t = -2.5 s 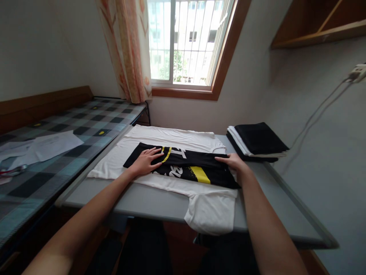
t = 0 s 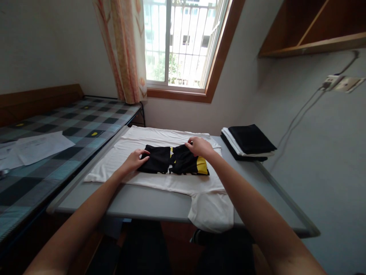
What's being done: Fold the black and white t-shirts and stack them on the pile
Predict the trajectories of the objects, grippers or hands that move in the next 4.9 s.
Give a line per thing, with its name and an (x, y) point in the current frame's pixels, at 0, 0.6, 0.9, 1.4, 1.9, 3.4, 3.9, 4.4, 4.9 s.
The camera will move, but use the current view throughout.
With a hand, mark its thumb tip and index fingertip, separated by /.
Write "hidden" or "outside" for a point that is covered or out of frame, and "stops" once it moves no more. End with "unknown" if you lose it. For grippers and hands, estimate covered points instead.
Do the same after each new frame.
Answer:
left hand: (149, 158)/(150, 155) (171, 158)/(171, 157) (168, 174)/(173, 159) (160, 169)/(168, 157) (167, 170)/(172, 158) (169, 160)/(169, 152) (164, 158)/(161, 149) (156, 152)/(153, 146) (157, 153)/(152, 154)
right hand: (185, 144)/(188, 147) (192, 157)/(192, 149) (192, 158)/(192, 150) (193, 158)/(192, 151) (193, 159)/(192, 151) (194, 155)/(192, 150) (199, 154)/(202, 156) (198, 153)/(201, 151) (186, 141)/(189, 134)

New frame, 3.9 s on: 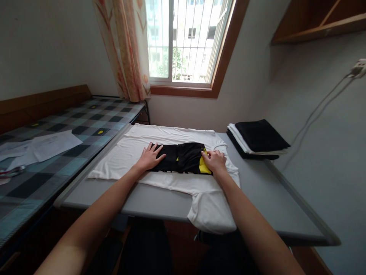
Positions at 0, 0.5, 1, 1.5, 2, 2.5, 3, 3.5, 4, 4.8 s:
black t-shirt with yellow and white print: (178, 158) (179, 158) (174, 155) (163, 155) (166, 137) (183, 147) (182, 148) (182, 148) (181, 149) (181, 143)
left hand: (165, 156)/(163, 146) (157, 149)/(154, 144) (158, 150)/(154, 151) (160, 154)/(156, 148) (160, 136)/(160, 127) (181, 160)/(185, 155) (172, 155)/(170, 155) (178, 151)/(178, 143) (175, 161)/(178, 148) (174, 150)/(175, 148)
right hand: (202, 152)/(205, 154) (201, 151)/(204, 148) (188, 138)/(191, 131) (177, 150)/(176, 150) (193, 149)/(192, 149) (198, 149)/(196, 146) (195, 149)/(197, 154) (191, 148)/(191, 139) (184, 159)/(189, 146) (178, 150)/(178, 146)

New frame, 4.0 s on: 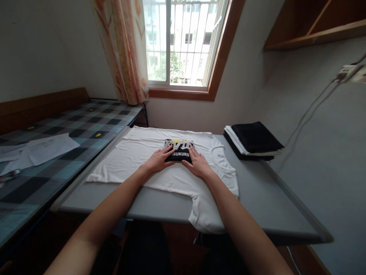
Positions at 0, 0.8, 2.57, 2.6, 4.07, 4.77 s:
black t-shirt with yellow and white print: (179, 150) (179, 145) (257, 139) (257, 139) (258, 135) (258, 135)
white t-shirt: (176, 170) (176, 170) (176, 170) (176, 170) (176, 170) (179, 158)
left hand: (174, 163)/(176, 150) (172, 151)/(173, 150) (174, 155)/(174, 160) (174, 155)/(173, 160) (175, 158)/(176, 160) (172, 159)/(162, 146)
right hand: (183, 161)/(187, 148) (177, 152)/(177, 148) (267, 139)/(262, 138) (265, 140)/(263, 137) (207, 148)/(208, 147) (197, 160)/(201, 151)

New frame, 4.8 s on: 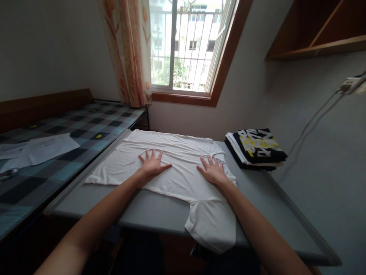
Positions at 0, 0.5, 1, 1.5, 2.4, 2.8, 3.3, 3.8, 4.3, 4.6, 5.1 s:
white t-shirt: (178, 167) (179, 156) (179, 156) (177, 155) (177, 153) (177, 154) (176, 153) (174, 153) stops
left hand: (172, 164)/(162, 151) (174, 153)/(167, 143) (169, 149)/(163, 149) (145, 151)/(140, 148) (151, 155)/(144, 147) (143, 151)/(134, 146) (154, 157)/(153, 149) (154, 159)/(155, 152) (160, 162)/(162, 155) (158, 159)/(159, 152) (154, 157)/(151, 150)
right hand: (197, 166)/(202, 157) (199, 154)/(201, 148) (203, 156)/(204, 156) (202, 162)/(206, 155) (205, 160)/(209, 153) (203, 163)/(207, 156) (202, 161)/(205, 154) (220, 160)/(221, 158) (212, 162)/(213, 159) (213, 161)/(215, 159) (211, 161)/(216, 156)

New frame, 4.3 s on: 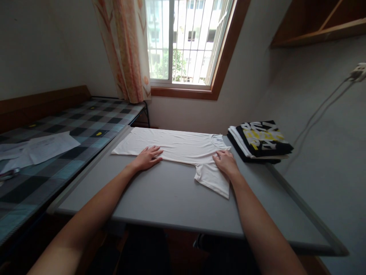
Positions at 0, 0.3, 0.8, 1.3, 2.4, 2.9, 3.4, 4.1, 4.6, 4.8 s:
left hand: (162, 158)/(163, 151) (159, 155)/(160, 148) (155, 153)/(152, 146) (155, 154)/(153, 147) unknown

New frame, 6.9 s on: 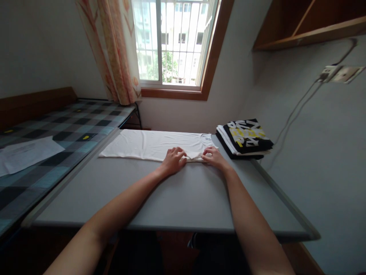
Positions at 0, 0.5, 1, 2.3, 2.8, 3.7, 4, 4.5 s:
left hand: (186, 158)/(186, 157) (187, 163)/(187, 157) (186, 162)/(186, 156) (186, 161)/(186, 154) (185, 160)/(184, 156) (186, 164)/(190, 163) stops
right hand: (201, 157)/(202, 157) (202, 151)/(203, 149) (209, 152)/(208, 153) stops

